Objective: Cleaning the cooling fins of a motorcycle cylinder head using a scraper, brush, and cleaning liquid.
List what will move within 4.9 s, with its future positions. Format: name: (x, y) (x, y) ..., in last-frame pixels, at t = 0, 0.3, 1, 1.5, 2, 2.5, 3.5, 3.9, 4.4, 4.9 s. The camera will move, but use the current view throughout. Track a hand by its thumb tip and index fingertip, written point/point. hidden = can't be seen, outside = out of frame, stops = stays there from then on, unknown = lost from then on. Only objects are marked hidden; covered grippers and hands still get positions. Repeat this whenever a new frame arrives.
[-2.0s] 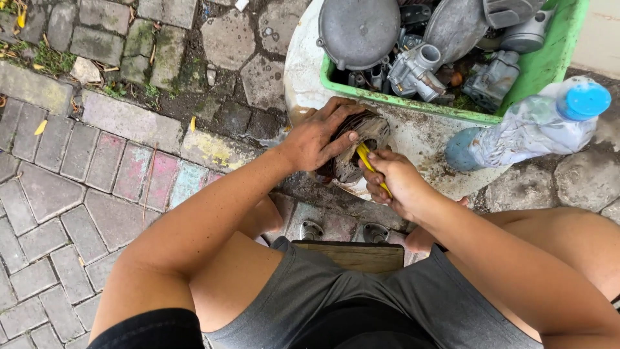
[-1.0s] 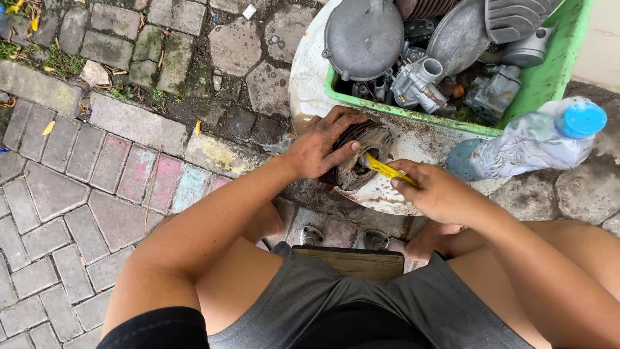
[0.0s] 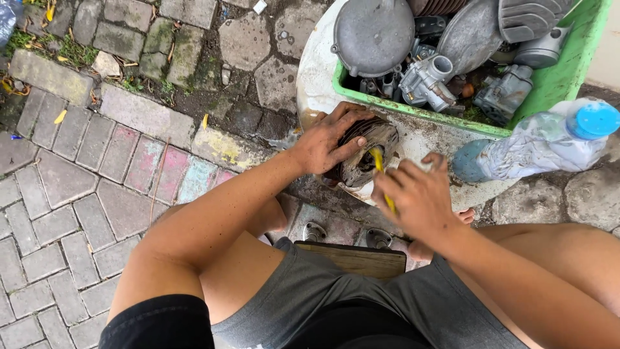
yellow-handled brush: (384, 182) (386, 172) (403, 173) (382, 179) (388, 174) (385, 175) (385, 173) (380, 173) (384, 179) (388, 170)
right hand: (374, 189)/(377, 184) (379, 184)/(382, 179) (404, 172)/(396, 168) (371, 186)/(381, 185) (375, 172)/(386, 184) (375, 177)/(382, 181) (375, 173)/(383, 180) (369, 174)/(380, 180) (378, 182)/(376, 170) (379, 172)/(382, 173)

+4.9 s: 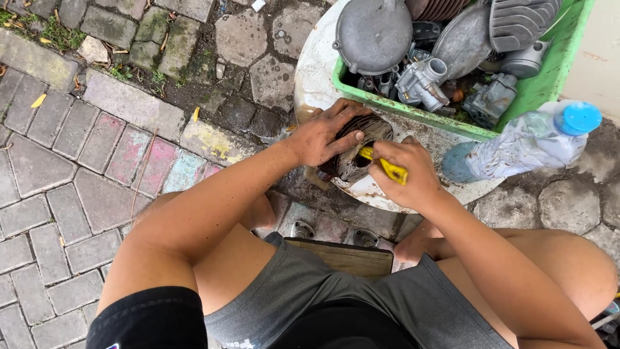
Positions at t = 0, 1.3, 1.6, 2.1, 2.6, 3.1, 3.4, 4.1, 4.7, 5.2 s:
yellow-handled brush: (383, 165) (391, 171) (393, 166) (382, 176) (387, 174) (386, 175) (390, 172) (396, 178) (384, 179) (381, 177)
left hand: (359, 134)/(367, 114) (362, 132)/(372, 112) (362, 132)/(370, 113) (362, 131)/(371, 112) (362, 132)/(369, 112) (360, 131)/(368, 112) (361, 132)/(369, 113) (363, 130)/(372, 112) (365, 129)/(375, 112) (367, 127)/(379, 107)
right hand: (375, 167)/(377, 168) (380, 173)/(391, 180) (383, 163)/(390, 172) (376, 178)/(374, 173) (375, 186)/(373, 175) (380, 178)/(379, 175) (382, 178)/(381, 178) (403, 188)/(376, 178) (397, 192)/(388, 179) (380, 166)/(370, 169)

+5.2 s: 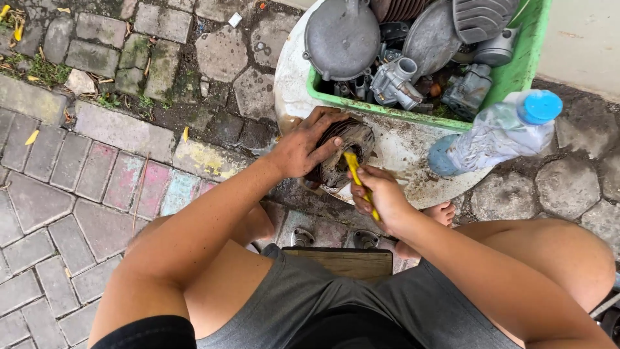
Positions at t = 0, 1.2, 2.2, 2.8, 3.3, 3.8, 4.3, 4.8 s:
yellow-handled brush: (362, 185) (383, 177) (366, 183) (367, 184) (364, 188) (362, 172) (366, 169) (371, 167)
right hand: (360, 174)/(351, 178) (396, 204)/(376, 184) (359, 196)/(364, 190) (362, 193)/(357, 182) (360, 192)/(354, 182) (352, 176)/(350, 175) (346, 168)/(351, 173) (354, 177)/(361, 169)

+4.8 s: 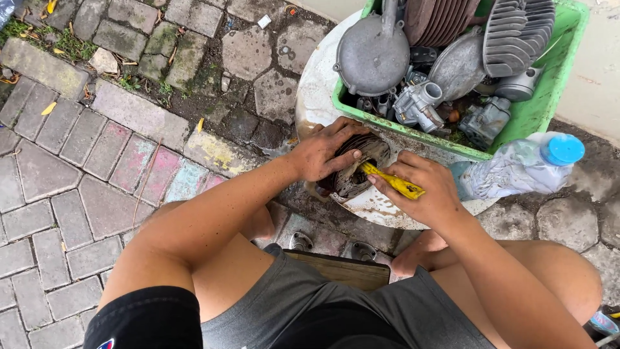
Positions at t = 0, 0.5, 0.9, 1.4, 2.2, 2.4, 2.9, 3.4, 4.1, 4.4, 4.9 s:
yellow-handled brush: (391, 180) (379, 187) (378, 187) (376, 184) (380, 189) (379, 184) (377, 192) (381, 194) (387, 189) (382, 195) (393, 185)
right hand: (374, 188)/(381, 181) (366, 195)/(370, 190) (365, 188)/(373, 194) (366, 188)/(369, 185) (364, 188)/(372, 194) (365, 186)/(375, 191) (364, 198)/(364, 188) (371, 189)/(371, 182) (374, 187)/(375, 187) (374, 188)/(374, 190) (376, 181)/(375, 181)

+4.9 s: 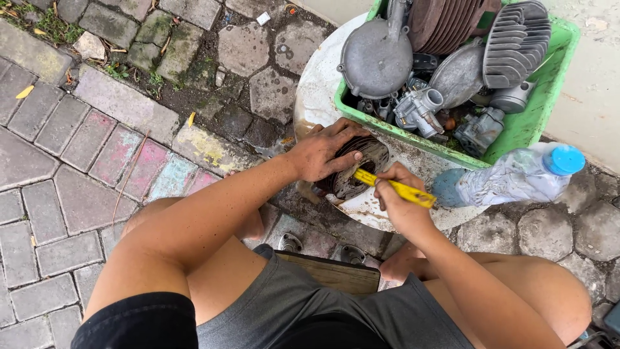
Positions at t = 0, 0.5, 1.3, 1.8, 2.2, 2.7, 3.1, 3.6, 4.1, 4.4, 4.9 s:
yellow-handled brush: (394, 188) (384, 197) (374, 202) (380, 201) (394, 187) (385, 190) (389, 186) (400, 193) (389, 212) (386, 207) (378, 204)
dirty finned cylinder head: (354, 167) (352, 167) (352, 168) (352, 167) (354, 168) (353, 168) (353, 169) (355, 168) (368, 162) (365, 168) (366, 170)
left hand: (358, 153)/(366, 135) (359, 154)/(366, 135) (357, 154)/(367, 135) (359, 155)/(366, 137) (360, 155)/(367, 136) (359, 154)/(367, 136) (359, 155)/(367, 137) (362, 161)/(370, 132) (360, 168)/(363, 123) (359, 164)/(360, 130) (362, 155)/(363, 132)
right hand: (377, 183)/(376, 183) (372, 198)/(377, 198) (367, 201)/(365, 194) (368, 206)/(368, 195) (375, 191)/(378, 192) (374, 184)/(376, 187) (371, 184)/(372, 190) (381, 189)/(384, 193) (394, 215)/(382, 208) (398, 223)/(389, 202) (375, 195)/(365, 196)

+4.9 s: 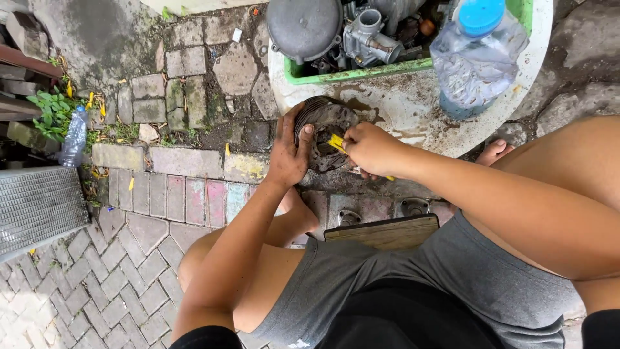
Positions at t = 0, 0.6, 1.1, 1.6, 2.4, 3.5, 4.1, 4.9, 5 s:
yellow-handled brush: (360, 157) (357, 153) (349, 157) (353, 144) (341, 143) (332, 146) (351, 139) (335, 151) (332, 148)
dirty finned cylinder head: (325, 133) (323, 134) (322, 132) (320, 132) (319, 127) (311, 130) (313, 129) stops
left hand: (308, 123)/(305, 99) (306, 125)/(301, 101) (306, 124)/(302, 100) (302, 125)/(297, 101) (306, 123)/(298, 98) (298, 128)/(291, 102) stops
right hand: (349, 151)/(346, 155) (362, 147)/(360, 147) (343, 149)/(340, 148) (373, 147)/(347, 136) (332, 156)/(333, 151) (326, 147)/(332, 156) (348, 129)/(343, 137) (327, 156)/(330, 160) (323, 159)/(327, 152)

